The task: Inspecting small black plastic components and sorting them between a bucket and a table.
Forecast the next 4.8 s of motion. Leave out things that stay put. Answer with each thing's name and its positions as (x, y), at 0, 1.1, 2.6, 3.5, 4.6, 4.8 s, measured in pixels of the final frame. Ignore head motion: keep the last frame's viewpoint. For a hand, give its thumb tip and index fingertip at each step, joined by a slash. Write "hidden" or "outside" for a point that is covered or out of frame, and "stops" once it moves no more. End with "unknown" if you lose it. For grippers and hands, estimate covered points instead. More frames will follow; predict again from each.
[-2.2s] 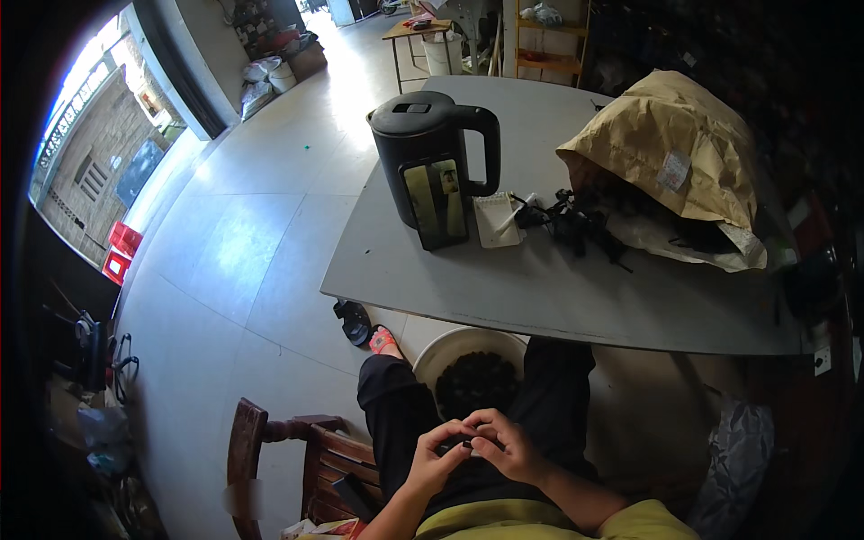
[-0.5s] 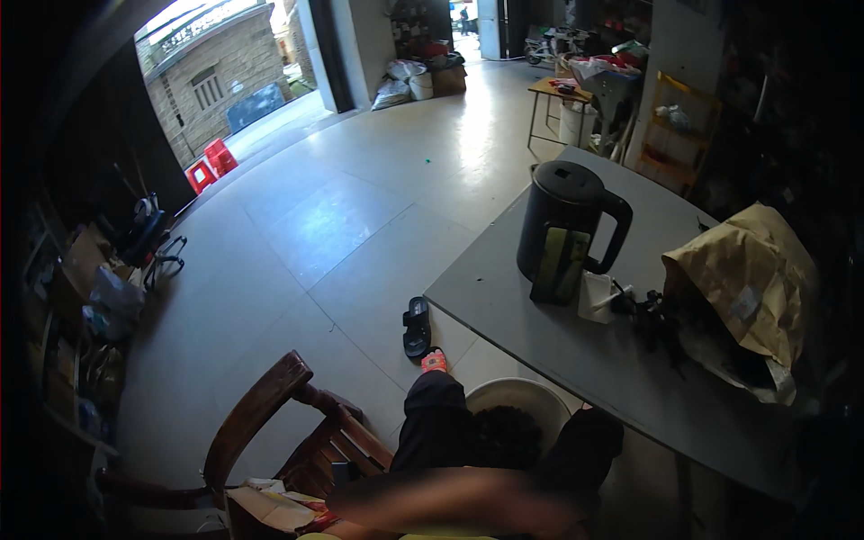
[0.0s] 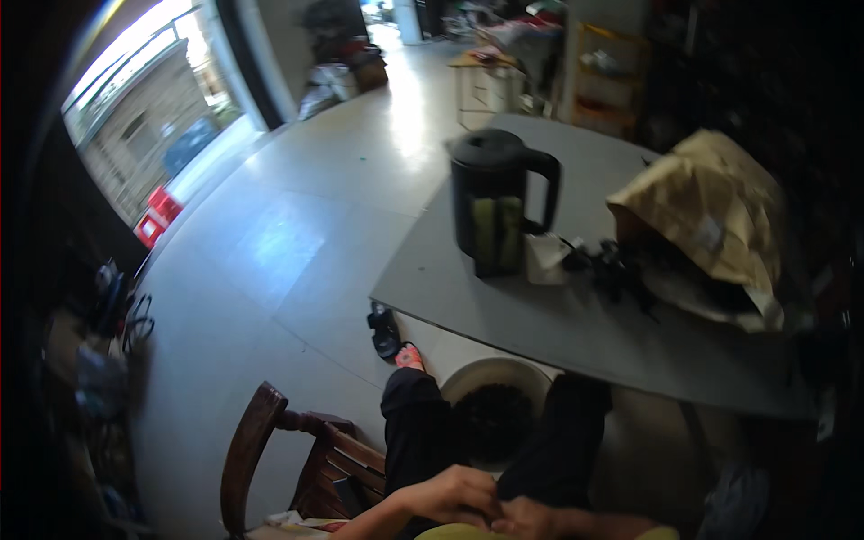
small black plastic component: hidden (631, 264) (491, 441) (491, 503) (493, 422) hidden
left hand: (487, 522)/(494, 509) (497, 463)/(492, 459) (486, 433)/(491, 429) (490, 512)/(495, 493) (493, 433)/(495, 419) (504, 450)/(509, 434)
right hand: (486, 520)/(479, 514) (631, 261)/(637, 266) (484, 450)/(493, 420) (500, 503)/(489, 508) (515, 427)/(515, 413) (543, 428)/(527, 407)

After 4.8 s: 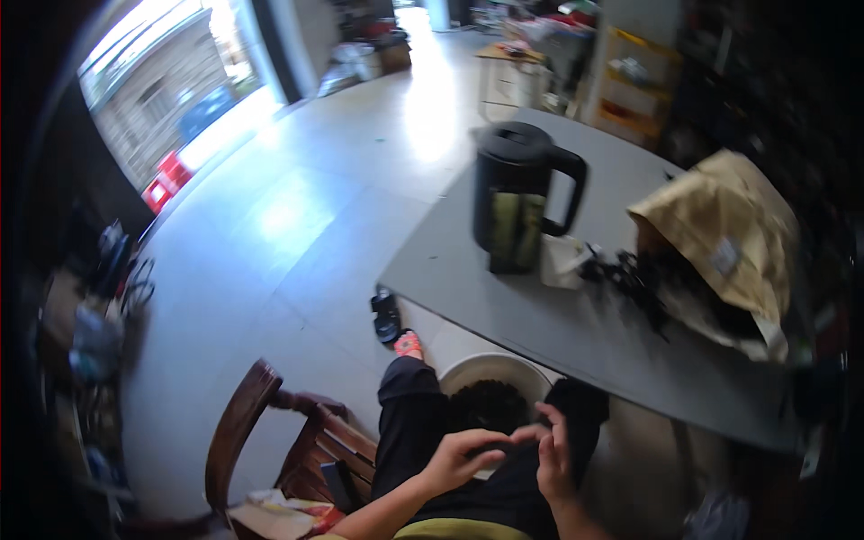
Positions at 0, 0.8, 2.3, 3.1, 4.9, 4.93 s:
small black plastic component: hidden hidden hidden (650, 332) (508, 469) (509, 467)
left hand: (500, 455)/(506, 439) (498, 458)/(506, 450) (497, 502)/(500, 489) (473, 474)/(465, 479) (497, 482)/(502, 466) (500, 481)/(502, 466)
right hand: (542, 437)/(528, 414) (497, 466)/(506, 448) (499, 494)/(494, 499) (645, 345)/(652, 332) (521, 462)/(506, 462) (522, 461)/(506, 462)

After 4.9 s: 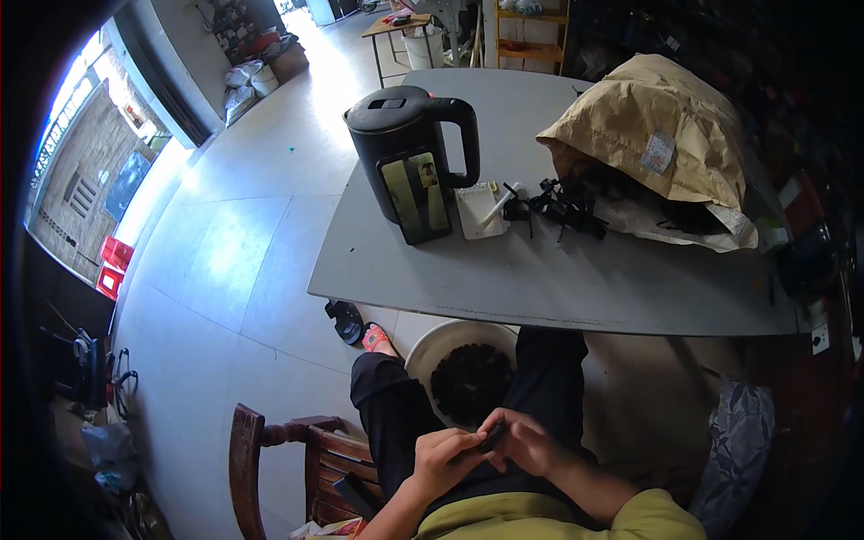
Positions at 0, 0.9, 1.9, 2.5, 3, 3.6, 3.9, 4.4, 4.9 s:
small black plastic component: (493, 436) (445, 445) hidden hidden hidden hidden hidden hidden hidden
small black plastic component: hidden hidden (565, 226) hidden hidden hidden (489, 448) (480, 477) (467, 470)
left hand: (491, 452)/(485, 437) (438, 443)/(450, 435) (449, 421)/(448, 415) (480, 435)/(478, 415) (470, 425)/(479, 419) (476, 441)/(480, 427) (484, 459)/(485, 442) (476, 484)/(483, 468) (472, 480)/(479, 464)
right hand: (503, 427)/(488, 432) (535, 254)/(538, 243) (559, 245)/(558, 234) (484, 412)/(463, 401) (469, 430)/(465, 405) (476, 447)/(473, 426) (502, 430)/(491, 437) (485, 474)/(478, 486) (480, 479)/(480, 478)

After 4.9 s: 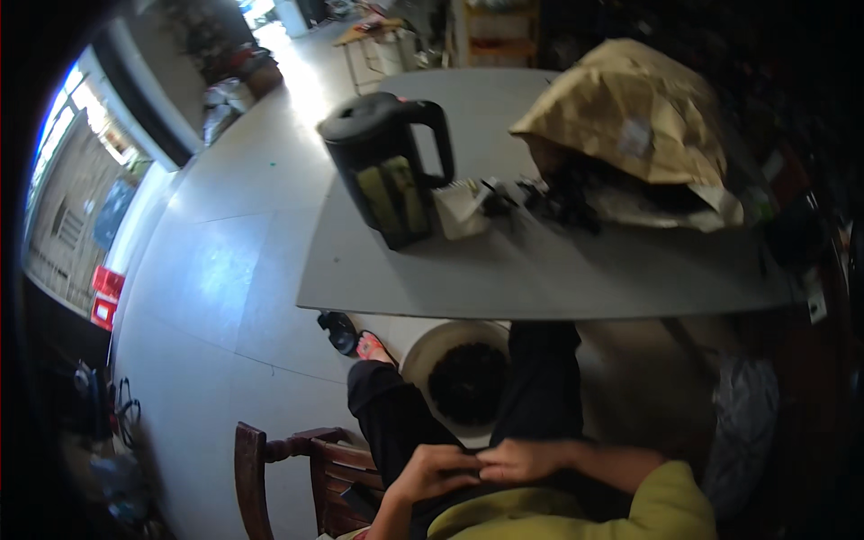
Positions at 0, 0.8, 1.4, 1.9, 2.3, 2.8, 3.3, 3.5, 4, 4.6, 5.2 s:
small black plastic component: (469, 470) (447, 459) hidden hidden hidden hidden hidden hidden hidden hidden hidden
small black plastic component: hidden (509, 236) (475, 365) (447, 429) (453, 443) (464, 443) (475, 444) (461, 455) (457, 447) hidden hidden
small black plastic component: hidden hidden (528, 250) (528, 250) (528, 250) (528, 250) (528, 250) (528, 250) (528, 250) (509, 247) (453, 313)
left hand: (475, 479)/(480, 463) (432, 450)/(450, 449) (450, 417)/(455, 416) (457, 436)/(452, 418) (475, 446)/(464, 430) (465, 434)/(471, 433) (474, 456)/(466, 436) (483, 463)/(472, 443) (478, 455)/(469, 437) (466, 421)/(470, 401) (454, 413)/(449, 393)
right hand: (483, 477)/(483, 477) (519, 244)/(508, 225) (486, 367)/(488, 357) (479, 428)/(469, 416) (468, 425)/(451, 428) (464, 433)/(462, 411) (490, 428)/(480, 439) (476, 441)/(472, 448) (479, 439)/(483, 429) (508, 256)/(513, 244) (466, 325)/(461, 307)

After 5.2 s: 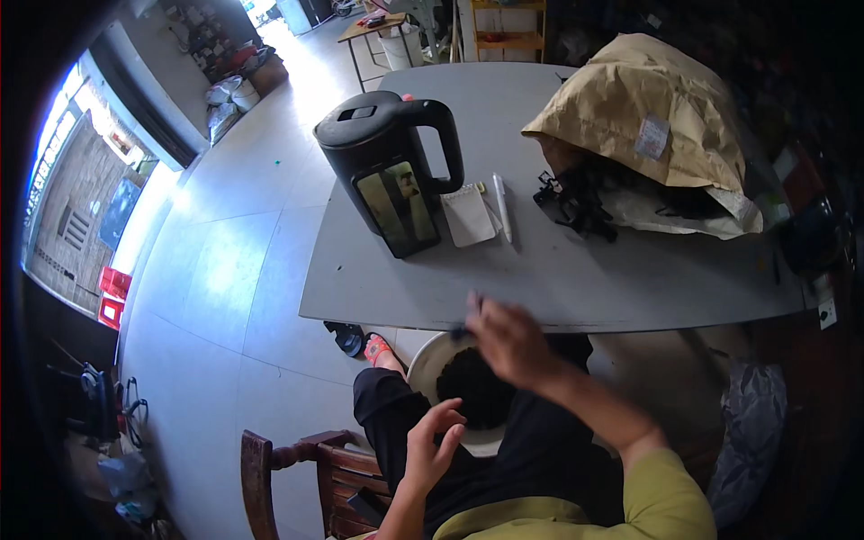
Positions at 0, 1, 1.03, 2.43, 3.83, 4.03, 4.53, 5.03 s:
small black plastic component: (464, 325) hidden hidden (484, 449) hidden hidden hidden hidden
small black plastic component: hidden hidden hidden hidden (610, 229) (584, 231) (572, 275) (481, 448)
left hand: (465, 425)/(459, 405) (460, 440)/(464, 435) (459, 439)/(464, 434) (491, 466)/(480, 443) (463, 472)/(468, 464) (461, 461)/(462, 467) (458, 432)/(468, 425) (473, 451)/(466, 442)
right hand: (478, 336)/(473, 318) (460, 443)/(455, 422) (460, 443)/(455, 421) (499, 427)/(484, 432) (609, 237)/(614, 223) (585, 238)/(591, 220) (566, 288)/(564, 270) (498, 433)/(463, 415)

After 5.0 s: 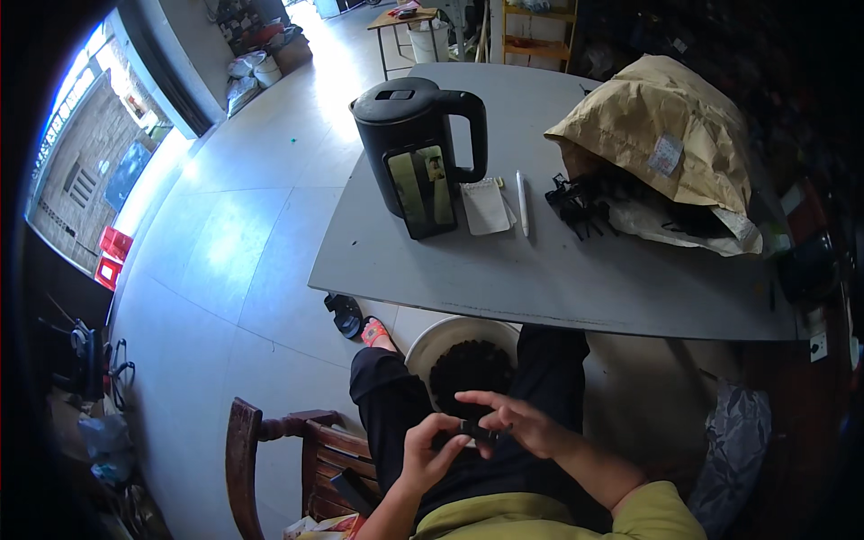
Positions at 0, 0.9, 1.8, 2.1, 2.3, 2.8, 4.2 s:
small black plastic component: (477, 431) hidden hidden (506, 466) hidden hidden hidden
left hand: (467, 434)/(461, 425) (488, 429)/(496, 422) (500, 471)/(494, 453) (503, 478)/(501, 462) (504, 464)/(497, 448) (501, 498)/(494, 484) (471, 444)/(468, 444)
right hand: (496, 415)/(461, 397) (493, 414)/(484, 399) (502, 449)/(490, 450) (516, 458)/(494, 480) (514, 440)/(491, 459) (501, 486)/(497, 484) (591, 218)/(600, 208)

